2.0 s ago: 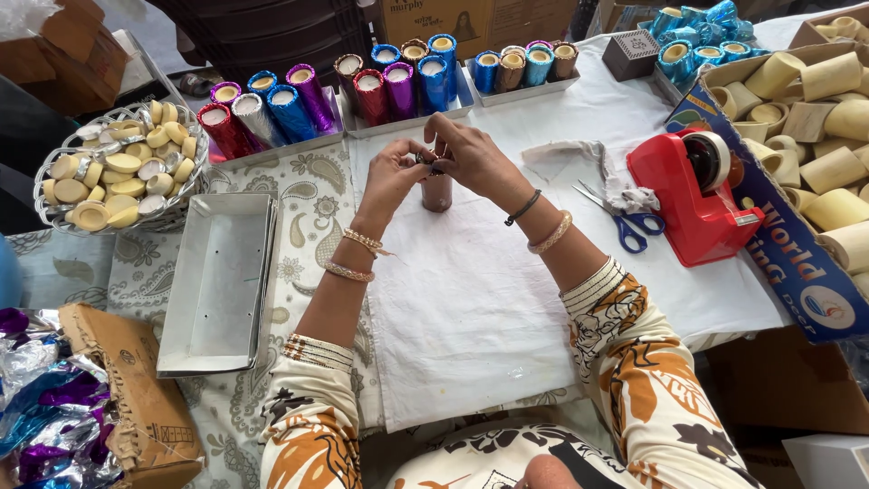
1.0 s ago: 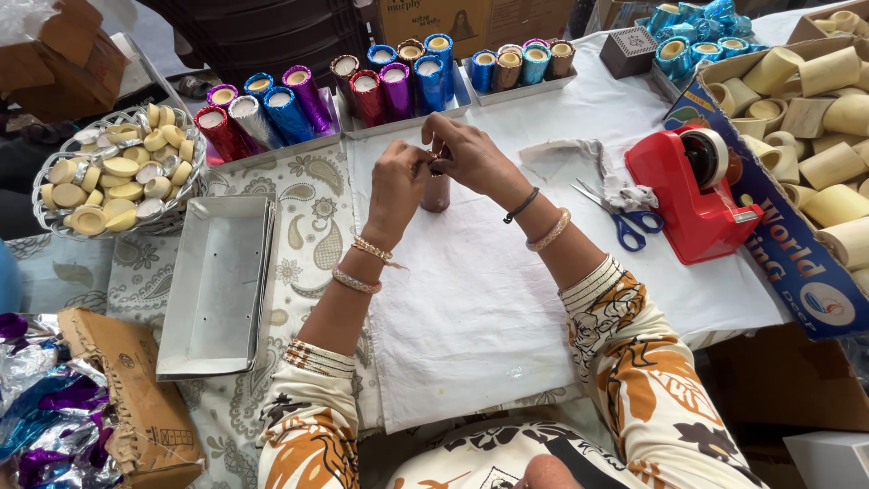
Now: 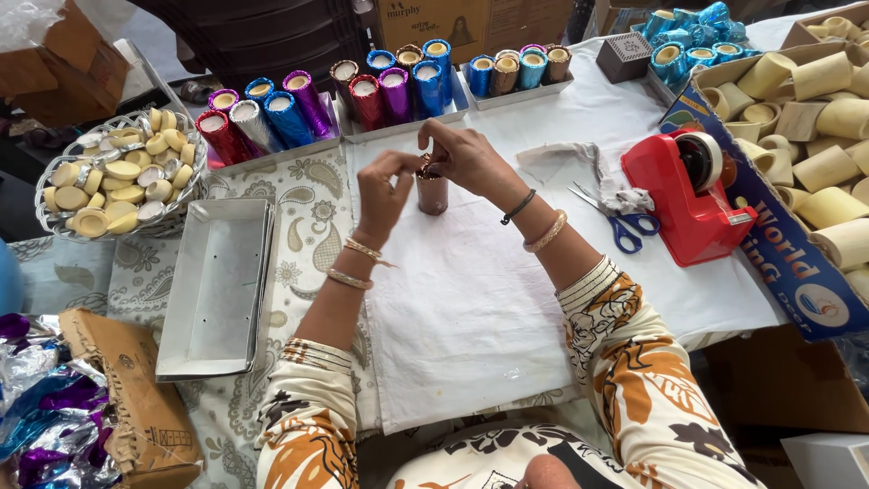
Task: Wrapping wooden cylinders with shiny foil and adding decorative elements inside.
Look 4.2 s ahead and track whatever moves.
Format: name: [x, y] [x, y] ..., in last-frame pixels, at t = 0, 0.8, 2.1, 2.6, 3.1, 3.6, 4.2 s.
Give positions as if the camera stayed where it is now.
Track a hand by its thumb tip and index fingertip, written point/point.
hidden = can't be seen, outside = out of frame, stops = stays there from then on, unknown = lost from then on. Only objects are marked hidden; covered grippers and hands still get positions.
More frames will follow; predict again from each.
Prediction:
left hand: [408, 166]/[419, 160] [422, 159]/[416, 158] [424, 168]/[428, 155] [421, 173]/[424, 163] [431, 189]/[426, 171] [435, 190]/[427, 168] [427, 183]/[414, 169]
right hand: [426, 168]/[426, 146] [423, 168]/[423, 143] [427, 169]/[425, 146] [430, 191]/[423, 154] [428, 182]/[426, 150] [429, 180]/[427, 147] [444, 144]/[452, 122]

